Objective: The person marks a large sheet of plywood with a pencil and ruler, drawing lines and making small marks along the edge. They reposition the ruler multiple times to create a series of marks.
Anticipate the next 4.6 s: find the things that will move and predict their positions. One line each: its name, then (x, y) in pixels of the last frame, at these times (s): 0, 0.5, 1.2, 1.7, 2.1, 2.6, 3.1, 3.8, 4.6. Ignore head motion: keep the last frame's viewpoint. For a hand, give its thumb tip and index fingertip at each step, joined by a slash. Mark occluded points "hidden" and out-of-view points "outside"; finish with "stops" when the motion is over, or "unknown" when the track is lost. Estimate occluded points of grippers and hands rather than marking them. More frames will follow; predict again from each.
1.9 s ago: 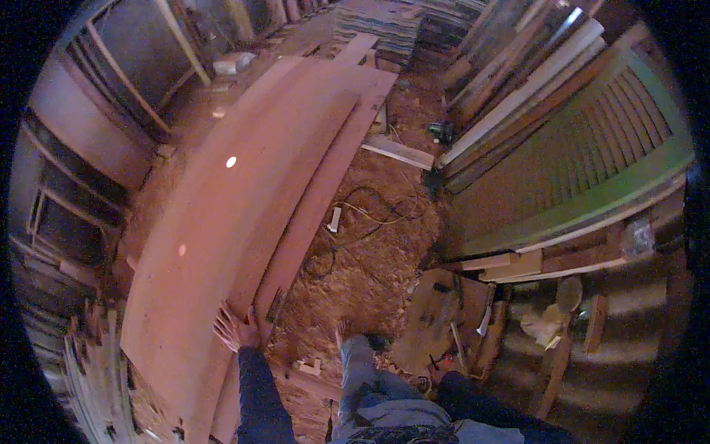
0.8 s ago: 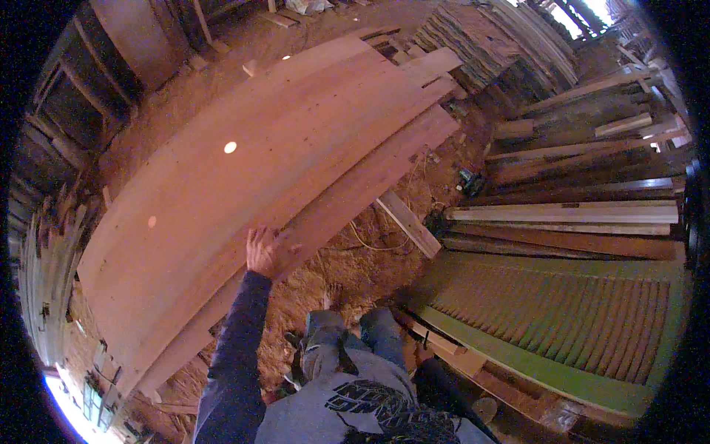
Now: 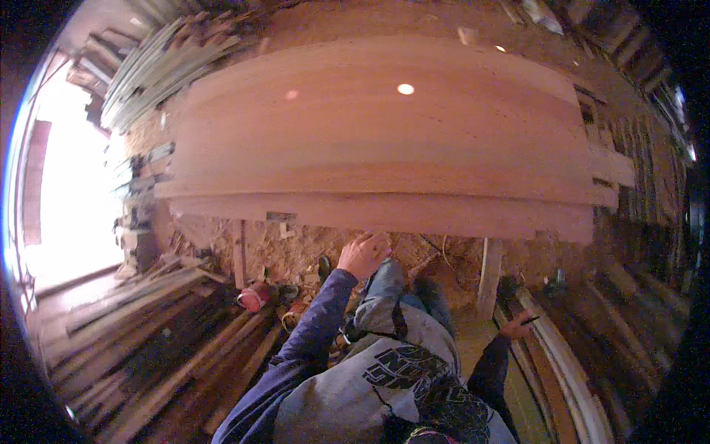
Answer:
dark pencil: (529, 321) (503, 194) (448, 259) (507, 291) (544, 272) (602, 235) (616, 155) (620, 173) hidden
left hand: (387, 254)/(382, 243) (358, 277)/(348, 268) (423, 254)/(429, 236) (520, 288)/(520, 293) (553, 276)/(539, 272) (610, 231)/(605, 230) (623, 152)/(617, 155) (621, 171)/(618, 160) (630, 160)/(627, 149)
right hand: (528, 307)/(527, 310) (484, 195)/(488, 192) (444, 262)/(452, 246) (503, 316)/(503, 306) (496, 356)/(493, 356) (507, 367)/(502, 365) (557, 341)/(554, 342) (585, 251)/(582, 254) (579, 228)/(576, 231)

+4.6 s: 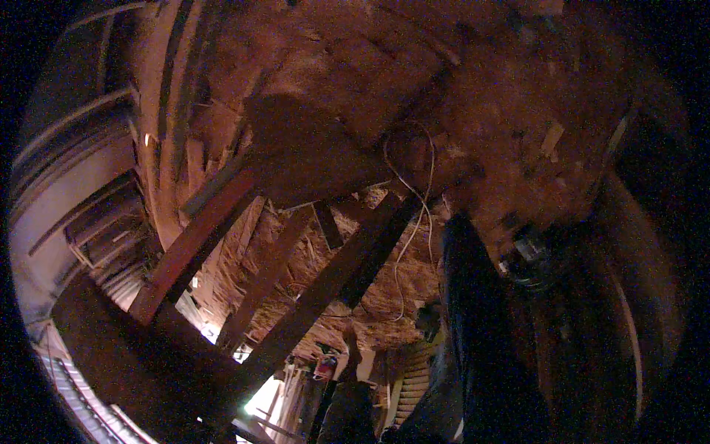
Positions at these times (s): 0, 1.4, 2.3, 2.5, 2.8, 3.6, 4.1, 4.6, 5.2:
long narrow wooden plank: (224, 373) (224, 373) (225, 361) (228, 363) (227, 363) (226, 366) (224, 326) stops
dark pencil: hidden (253, 376) (249, 350) (247, 353) (248, 354) (249, 356) (227, 413) (298, 429) (254, 408)
hammer with dark handle: hidden (229, 372) (200, 369) (202, 379) (199, 387) (209, 363) (175, 391) (221, 382) (229, 391)
left hand: (141, 352)/(124, 330) (240, 376)/(243, 367) (230, 353)/(240, 340) (228, 354)/(236, 343) (228, 356)/(237, 345) (231, 356)/(238, 350) (220, 418)/(230, 415) (292, 429)/(297, 425) (257, 408)/(250, 406)
right hand: (464, 164)/(466, 167) (254, 400)/(244, 382) (204, 384)/(192, 368) (205, 394)/(194, 377) (205, 402)/(195, 386) (218, 378)/(204, 359) (192, 402)/(193, 393) (226, 389)/(232, 382) (234, 397)/(245, 394)

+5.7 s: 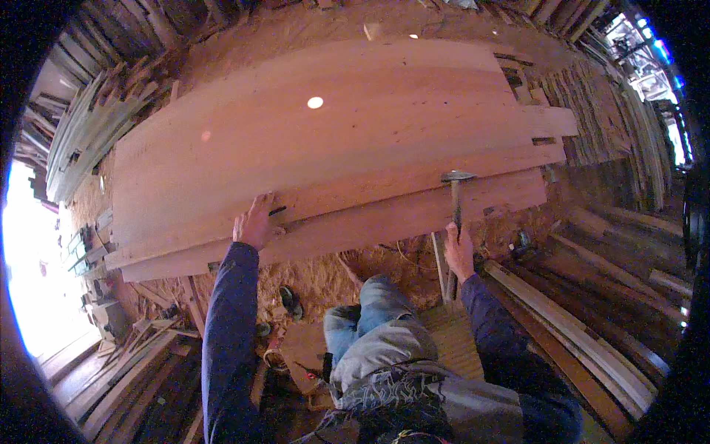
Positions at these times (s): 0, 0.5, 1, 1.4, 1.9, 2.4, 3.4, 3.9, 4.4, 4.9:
long narrow wooden plank: (324, 200) (322, 203) (323, 202) (326, 202) (311, 212) (309, 216) (284, 206) (259, 208) stops
dark pencil: (274, 212) (269, 224) (270, 227) (294, 209) (207, 242) (211, 241) (153, 244) (123, 248) (117, 250) (129, 254)
hammer with dark handle: (456, 211) (442, 223) (432, 216) (424, 220) (335, 243) (319, 245) (219, 233) (142, 253) (124, 255) (154, 250)
left hand: (278, 230)/(272, 193) (270, 251)/(267, 212) (266, 251)/(265, 215) (289, 230)/(283, 206) (213, 261)/(204, 229) (210, 261)/(203, 232) (156, 260)/(148, 239) (126, 262)/(120, 248) (118, 262)/(114, 249) (128, 261)/(122, 253)
right hand: (449, 224)/(452, 225) (435, 249)/(445, 241) (428, 241)/(436, 238) (412, 247)/(425, 236) (335, 266)/(348, 253) (310, 274)/(327, 256) (225, 260)/(230, 246) (146, 274)/(146, 253) (131, 273)/(127, 255) (157, 264)/(158, 248)

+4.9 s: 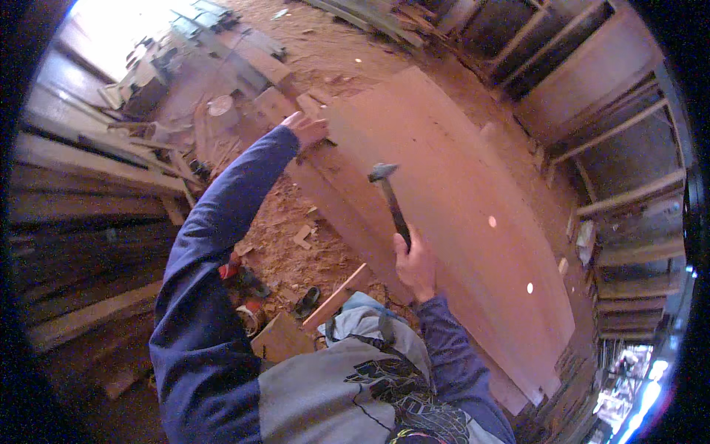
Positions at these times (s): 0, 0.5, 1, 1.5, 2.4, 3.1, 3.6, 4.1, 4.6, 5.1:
long narrow wooden plank: (416, 253) (441, 253) (434, 267) (435, 299) (435, 299) (444, 303) (418, 318) (414, 347) (464, 355) (503, 433)
dark pencil: (327, 140) (364, 121) (348, 123) (312, 172) (483, 313) (466, 311) (438, 334) (456, 382) (476, 423) outside
hammer with dark handle: (395, 209) (502, 257) (482, 269) (469, 255) (480, 246) stops
left hand: (314, 139)/(324, 130) (338, 142)/(362, 114) (337, 139)/(347, 115) (319, 171)/(322, 173) (427, 303)/(435, 287) (424, 314)/(423, 303) (424, 319)/(426, 320) (439, 345)/(442, 333) (501, 388)/(502, 362) (428, 391)/(432, 372)
right hand: (402, 233)/(410, 221) (490, 268)/(493, 270) (465, 287)/(484, 283) (465, 272)/(472, 267) (470, 317)/(476, 314) (454, 324)/(474, 309) (429, 350)/(452, 326) (449, 391)/(466, 381) (476, 420)/(490, 411) outside/(523, 438)

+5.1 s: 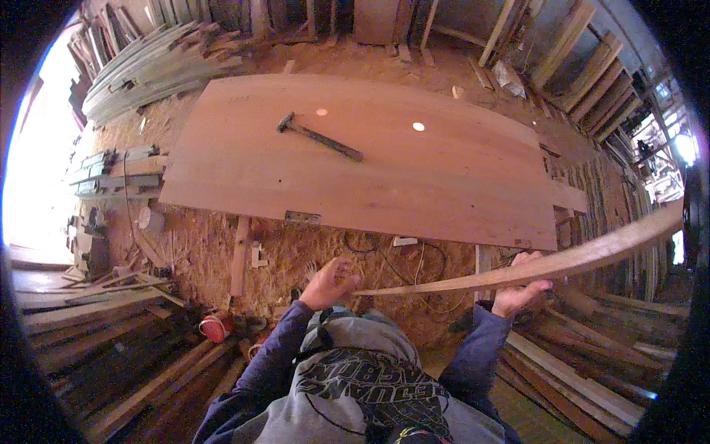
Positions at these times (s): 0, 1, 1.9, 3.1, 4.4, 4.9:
long narrow wooden plank: (516, 274) (412, 299) (343, 214) (344, 215) (358, 221) (362, 225)
dark pencil: (547, 292) hidden (459, 232) (467, 250) (467, 251) (459, 252)
left hand: (357, 281)/(351, 262) (311, 339)/(299, 311) (289, 209)/(291, 179) (266, 211)/(270, 212) (264, 215)/(270, 214) (254, 215)/(264, 216)
right hand: (547, 283)/(537, 259) (521, 270)/(505, 267) (445, 229)/(442, 236) (463, 238)/(452, 248) (461, 242)/(454, 253) (452, 242)/(447, 249)

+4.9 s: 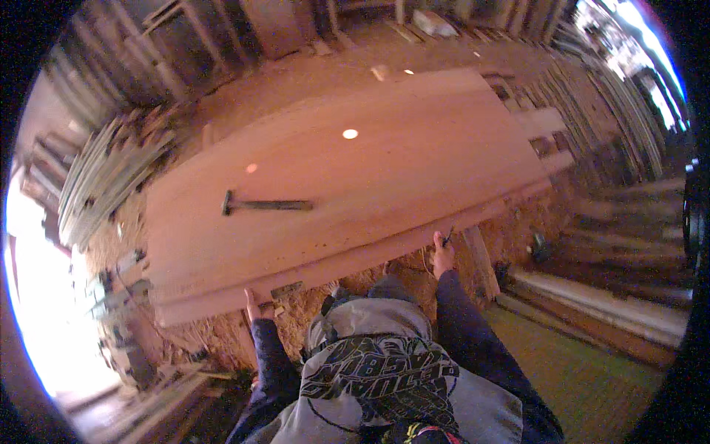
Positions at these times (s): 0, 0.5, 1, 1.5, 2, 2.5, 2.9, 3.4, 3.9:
long narrow wooden plank: (346, 246) (368, 247) (389, 219) (388, 217) (391, 213) (390, 213) (386, 212) stops
dark pencil: (447, 238) (445, 246) (445, 231) (436, 215) (438, 211) (436, 212) (420, 214) (416, 213) (417, 205)
left hand: (245, 287)/(254, 283) (256, 290)/(247, 290) (332, 263)/(317, 228) (317, 258)/(307, 231) (308, 259)/(299, 233) (303, 263)/(296, 238) (294, 267)/(286, 239) (292, 263)/(283, 234) (290, 257)/(282, 231)
right hand: (436, 233)/(435, 239) (431, 240)/(438, 245) (430, 226)/(443, 229) (421, 211)/(433, 214) (421, 206)/(434, 210) (418, 207)/(430, 212) (406, 214)/(423, 214) (402, 213)/(416, 214) (403, 207)/(415, 207)

